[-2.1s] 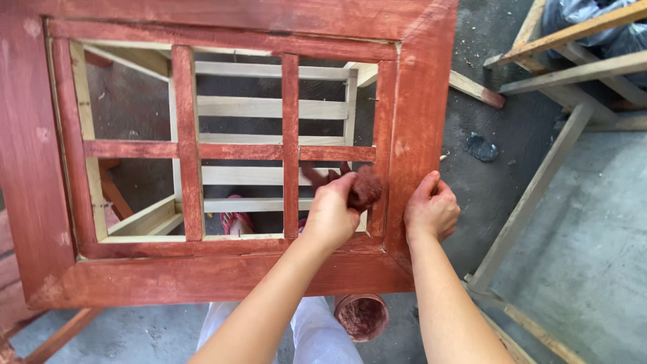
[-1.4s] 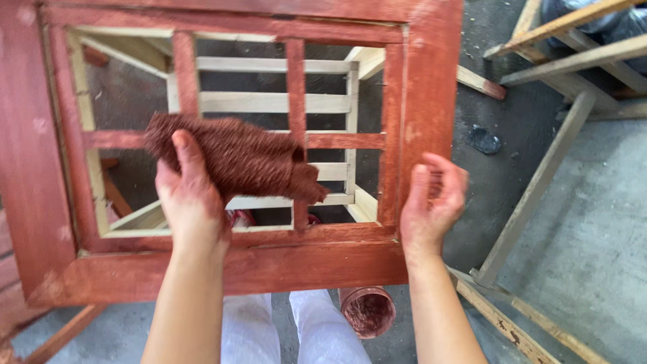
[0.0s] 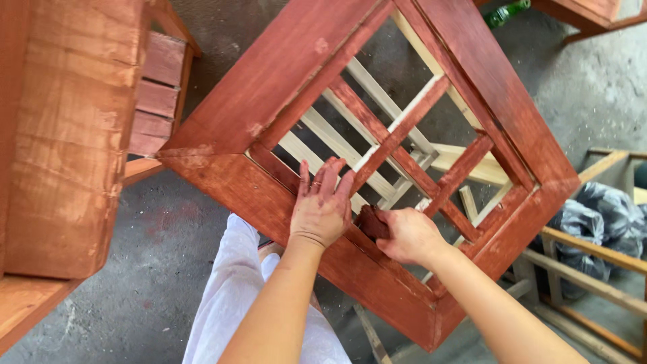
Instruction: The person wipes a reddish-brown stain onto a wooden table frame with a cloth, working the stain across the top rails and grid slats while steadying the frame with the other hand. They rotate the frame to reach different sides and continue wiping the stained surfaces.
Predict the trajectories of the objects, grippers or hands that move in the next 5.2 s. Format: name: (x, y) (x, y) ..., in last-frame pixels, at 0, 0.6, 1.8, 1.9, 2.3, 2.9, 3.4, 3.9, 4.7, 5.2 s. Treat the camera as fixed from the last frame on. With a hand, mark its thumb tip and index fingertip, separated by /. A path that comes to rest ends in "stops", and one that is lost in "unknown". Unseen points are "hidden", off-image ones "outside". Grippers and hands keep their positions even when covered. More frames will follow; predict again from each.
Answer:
reddish-brown stained cloth: (372, 222) (372, 220) (381, 217) (383, 199) (411, 191) (399, 207) (404, 186) (404, 184) (400, 180) (417, 198)
right hand: (381, 242)/(379, 224) (380, 241)/(380, 225) (398, 227)/(381, 216) (407, 217)/(387, 209) (438, 221)/(422, 213) (426, 202)/(417, 196) (428, 186)/(415, 174) (424, 178)/(407, 159) (421, 183)/(406, 171) (431, 202)/(424, 187)

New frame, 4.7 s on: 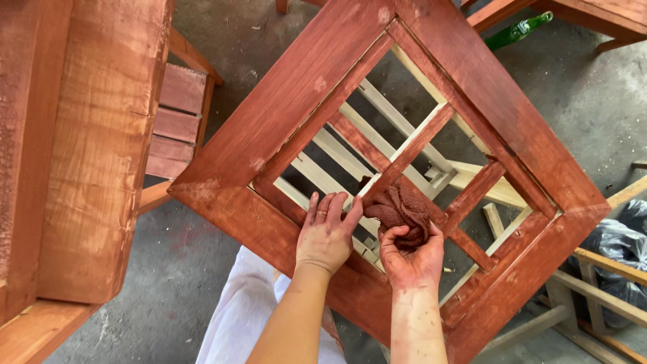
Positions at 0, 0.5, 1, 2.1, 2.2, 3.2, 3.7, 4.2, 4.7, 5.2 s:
reddish-brown stained cloth: (401, 210) (422, 227) (392, 235) (351, 222) (342, 233) (349, 227) (354, 236) (357, 230) (361, 228) (354, 230)
left hand: (346, 227)/(358, 197) (343, 226)/(356, 199) (340, 229)/(351, 200) (306, 217)/(320, 201) (307, 216)/(321, 199) (315, 216)/(327, 198) stops
right hand: (424, 213)/(408, 201) (437, 231)/(429, 215) (392, 235)/(398, 235) (336, 255)/(337, 243) (336, 262)/(333, 251) (331, 256)/(341, 266) (315, 259)/(341, 237) (343, 259)/(349, 262) (350, 241)/(364, 239) (330, 254)/(362, 220)

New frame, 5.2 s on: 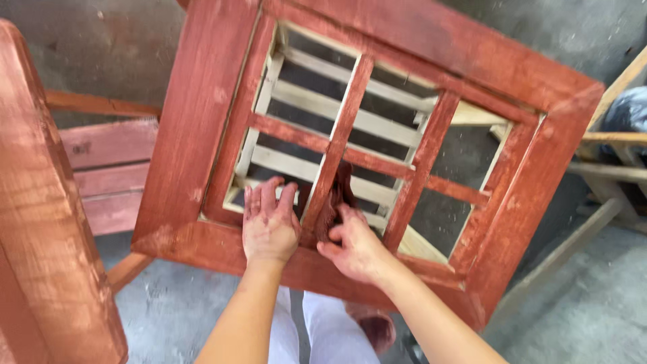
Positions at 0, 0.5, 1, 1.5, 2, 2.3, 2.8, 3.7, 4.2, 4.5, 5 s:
reddish-brown stained cloth: (332, 207) (326, 214) (334, 216) (352, 193) (348, 217) (350, 211) (363, 204) (378, 191) (287, 164) (311, 193) (338, 183)
left hand: (289, 209)/(293, 186) (290, 208)/(294, 187) (290, 208)/(293, 187) (292, 206)/(293, 184) (293, 203)/(294, 183) (292, 201)/(292, 181) (294, 198)/(294, 181) (295, 203)/(295, 177) (224, 170)/(241, 158) (296, 164)/(300, 172) (342, 165)/(329, 156)
right hand: (315, 239)/(338, 194) (307, 208)/(302, 211) (335, 233)/(347, 233) (365, 197)/(380, 204) (354, 241)/(368, 247) (358, 251)/(364, 250) (384, 201)/(403, 210) (402, 216)/(400, 190) (337, 186)/(321, 156) (323, 202)/(312, 182) (372, 209)/(372, 195)

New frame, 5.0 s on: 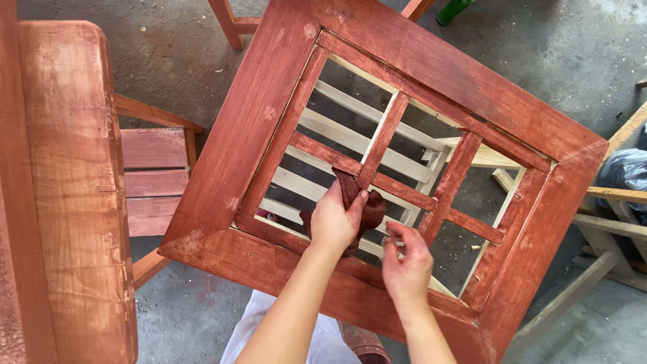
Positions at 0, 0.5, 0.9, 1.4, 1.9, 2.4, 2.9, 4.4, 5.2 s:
reddish-brown stained cloth: (359, 210) (355, 216) (354, 221) (350, 216) (326, 245) (319, 249) (300, 191) (315, 176) (327, 206)
left hand: (366, 194)/(352, 185) (358, 203)/(344, 187) (351, 218)/(343, 182) (356, 194)/(346, 182) (315, 233)/(318, 225) (306, 238)/(308, 232) (298, 226)/(300, 220) (332, 160)/(332, 167) (224, 184)/(217, 163)
right hand: (389, 239)/(390, 226) (372, 239)/(372, 225) (369, 237)/(372, 224) (370, 236)/(371, 228) (367, 237)/(364, 231) (366, 241)/(364, 236) (362, 245)/(360, 241) (366, 232)/(367, 222) (284, 231)/(294, 207)

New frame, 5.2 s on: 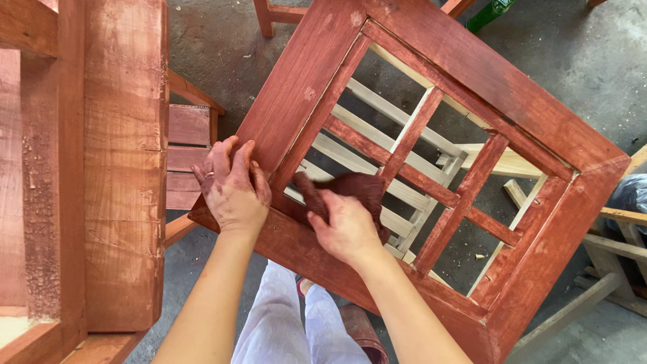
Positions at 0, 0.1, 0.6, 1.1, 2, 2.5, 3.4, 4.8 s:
reddish-brown stained cloth: (352, 197) (349, 201) (342, 199) (353, 202) (351, 200) (342, 224) (344, 216) (326, 214)
right hand: (309, 217)/(319, 195) (300, 214)/(308, 196) (307, 224)/(292, 203) (289, 209)/(293, 205) (337, 220)/(312, 210) (330, 210)/(328, 204) (299, 183)/(298, 183) (302, 168)/(300, 155)

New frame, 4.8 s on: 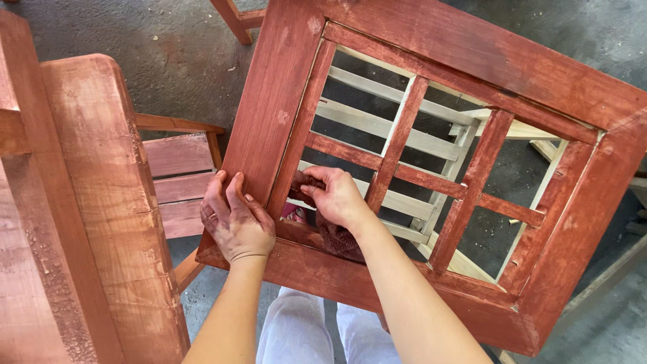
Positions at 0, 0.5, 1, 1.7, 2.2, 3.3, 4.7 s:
reddish-brown stained cloth: (329, 222) (318, 210) (301, 197) (312, 190) (304, 189) (332, 174) (345, 176)
right hand: (295, 181)/(291, 167) (303, 169)/(300, 165) (301, 159)/(310, 148) (314, 162)/(316, 152) (305, 153)/(304, 150) (352, 153)/(324, 141) (374, 175)/(367, 163)

